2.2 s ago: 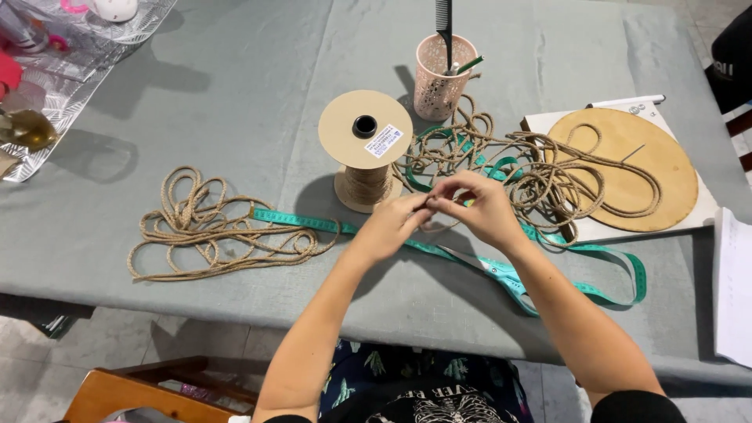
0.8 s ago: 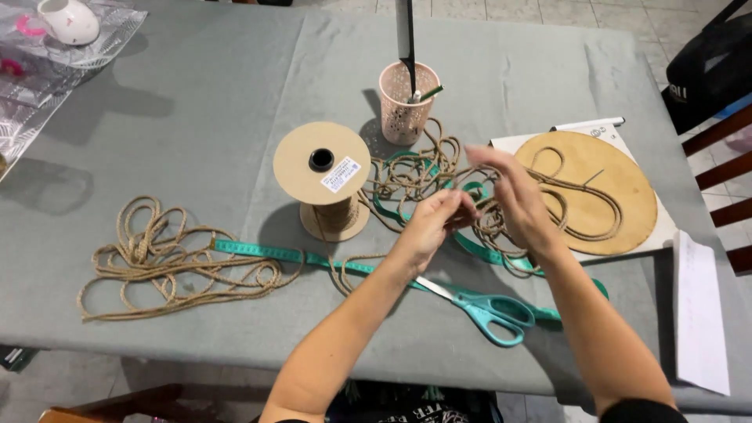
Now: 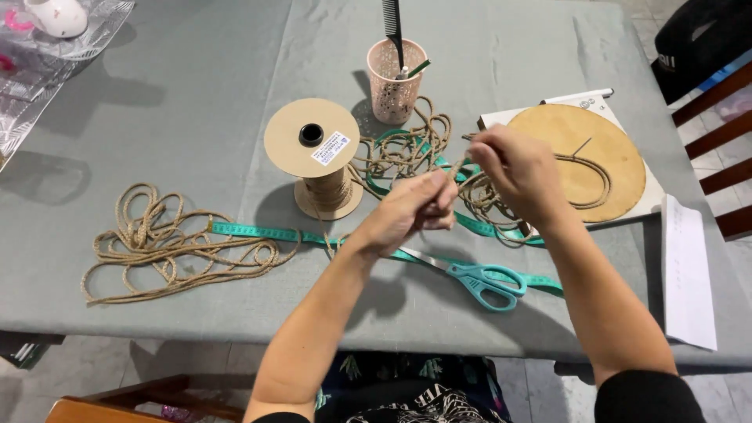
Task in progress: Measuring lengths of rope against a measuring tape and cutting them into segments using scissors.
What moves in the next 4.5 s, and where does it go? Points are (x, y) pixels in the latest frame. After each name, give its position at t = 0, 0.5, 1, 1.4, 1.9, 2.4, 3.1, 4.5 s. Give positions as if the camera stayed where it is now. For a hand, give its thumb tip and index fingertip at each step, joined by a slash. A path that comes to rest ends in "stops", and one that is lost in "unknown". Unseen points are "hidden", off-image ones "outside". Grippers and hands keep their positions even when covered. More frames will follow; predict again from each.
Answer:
tan rope length: (452, 176) (404, 127) (436, 189) (434, 197) (373, 145) (416, 198) (423, 219) (453, 107)
left hand: (434, 164)/(448, 195) (402, 136)/(431, 132) (432, 176)/(448, 165) (420, 176)/(455, 181) (388, 156)/(414, 139) (415, 190)/(432, 216) (418, 180)/(414, 229) (412, 221)/(413, 210)
right hand: (470, 167)/(466, 162) (430, 218)/(428, 221) (463, 181)/(457, 179) (456, 171)/(449, 170) (424, 240)/(424, 249) (415, 234)/(423, 230) (423, 239)/(417, 199) (461, 102)/(481, 90)

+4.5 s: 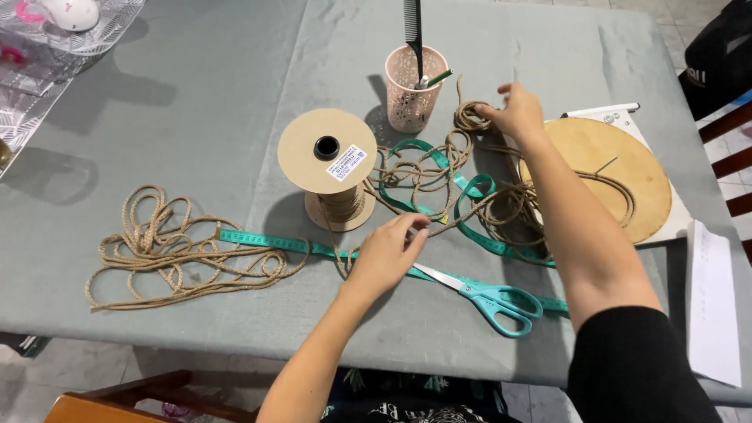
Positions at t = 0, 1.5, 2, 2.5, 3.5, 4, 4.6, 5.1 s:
tan rope length: (421, 174) (395, 216) (444, 252) (416, 282) (430, 303) (403, 248) (457, 320) (444, 281)
left hand: (427, 233)/(429, 222) (380, 210)/(397, 225) (436, 273)/(442, 295) (411, 283)/(438, 290) (409, 288)/(427, 314) (410, 271)/(439, 254) (445, 314)/(446, 351) (436, 275)/(430, 305)
right hand: (479, 108)/(500, 97) (481, 301)/(471, 303) (466, 301)/(460, 305) (455, 289)/(451, 290) (456, 291)/(454, 297) (444, 337)/(444, 333) (464, 300)/(449, 295) (441, 294)/(428, 296)

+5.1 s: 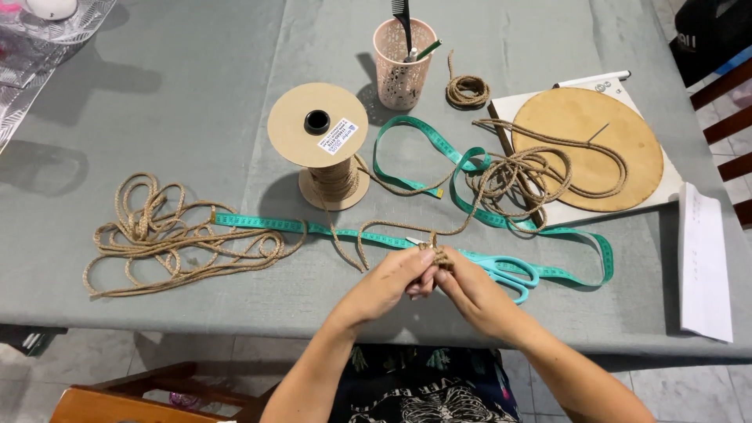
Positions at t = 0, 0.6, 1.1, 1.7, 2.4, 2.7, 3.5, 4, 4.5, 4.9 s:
tan rope length: (437, 257) (438, 212) (443, 88) (439, 96) stops
tan rope length: (541, 168) (541, 168) (541, 168) (541, 168) (527, 170) (525, 173) (513, 197) (428, 265) (425, 290) (437, 295)
left hand: (430, 253)/(425, 283) (428, 191)/(418, 239) (425, 209)/(429, 183) (419, 351)/(432, 342) (417, 294)/(419, 269) (421, 244)/(422, 263) (413, 275)/(423, 303) (387, 265)/(412, 280) (410, 285)/(431, 302) (416, 291)/(435, 321)
right hand: (435, 272)/(423, 275) (444, 224)/(440, 216) (453, 83)/(451, 69) (462, 201)/(455, 188) (445, 221)/(450, 218) (495, 205)/(491, 197) (458, 272)/(453, 279) (423, 317)/(415, 312) (440, 297)/(441, 299) (453, 277)/(448, 282)

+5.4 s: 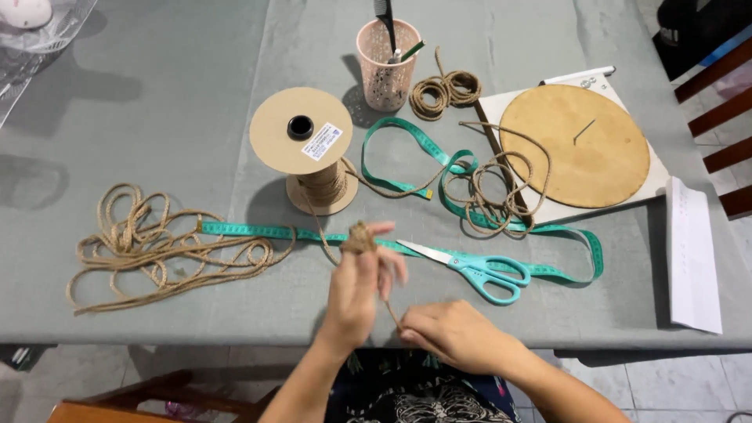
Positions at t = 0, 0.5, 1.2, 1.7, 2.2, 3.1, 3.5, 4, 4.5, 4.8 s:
tan rope length: (360, 241) (393, 249) (417, 240) (444, 124) stops
long tan rope strands: (493, 192) (493, 192) (493, 192) (493, 192) (493, 192) (512, 206) (497, 207) (484, 212) (486, 214) (435, 193)
left hand: (374, 259)/(406, 250) (405, 261)/(415, 254) (415, 225)/(419, 256) (391, 300)/(396, 286) (327, 291)/(346, 274) (331, 270)/(331, 269) (358, 243)/(363, 227) (404, 217)/(405, 210) (401, 218)/(408, 213) (379, 204)/(388, 203)
right hand: (413, 322)/(410, 326) (421, 304)/(430, 299) (412, 245)/(424, 233) (452, 97)/(477, 80) (526, 89)/(537, 91) (730, 135)/(701, 144) (477, 247)/(472, 243) (403, 222)/(402, 223) (392, 223)/(394, 207) (485, 168)/(478, 168)

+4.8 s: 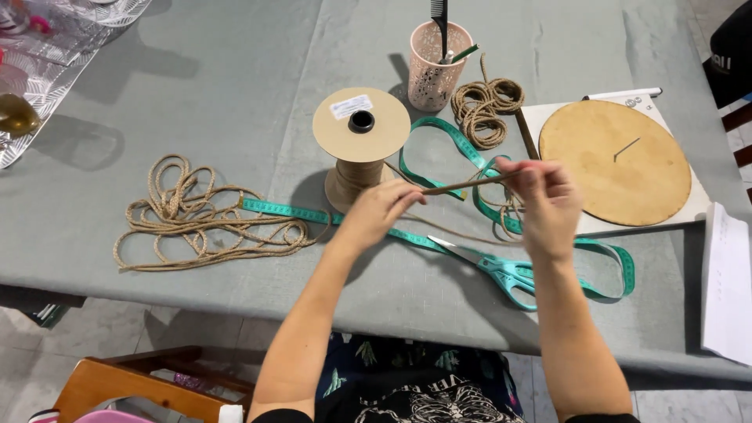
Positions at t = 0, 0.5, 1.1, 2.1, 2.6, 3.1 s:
long tan rope strands: (476, 188) (511, 192) (505, 232) (521, 206) (556, 196) (550, 230)
cardboard spool of rope: (361, 147) (361, 147) (361, 147) (414, 147) (398, 152) (388, 161)
left hand: (420, 193)/(426, 195) (395, 192)/(390, 193) (394, 212)/(391, 206) (395, 188)/(394, 188) (380, 197)/(378, 195) (353, 210)/(354, 207)
right hand: (529, 168)/(521, 168) outside/(739, 185) (675, 192)/(679, 191) (597, 225)/(593, 217) unknown

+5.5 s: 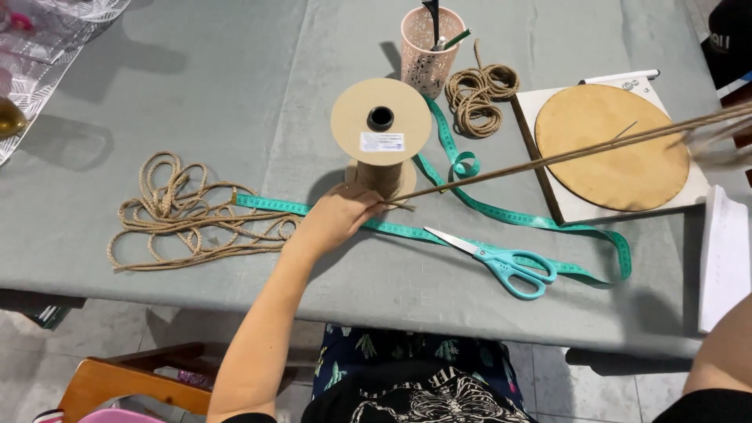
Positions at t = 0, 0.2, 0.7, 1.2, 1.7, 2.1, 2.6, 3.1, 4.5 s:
long tan rope strands: (564, 157) (562, 161) (544, 162) (484, 151) (486, 165) (486, 166) (490, 180) stops
teal-handled scissors: (498, 260) (498, 260) (498, 260) (498, 260) (498, 260) (498, 260) (495, 257) (500, 281) (480, 267)
left hand: (382, 208)/(374, 204) (373, 215)/(367, 211) (338, 236)/(336, 230) (434, 227)/(443, 224) (448, 207)/(455, 225) (436, 218)/(450, 219) (423, 223)/(443, 208) (412, 227)/(437, 187) (404, 234)/(431, 189)

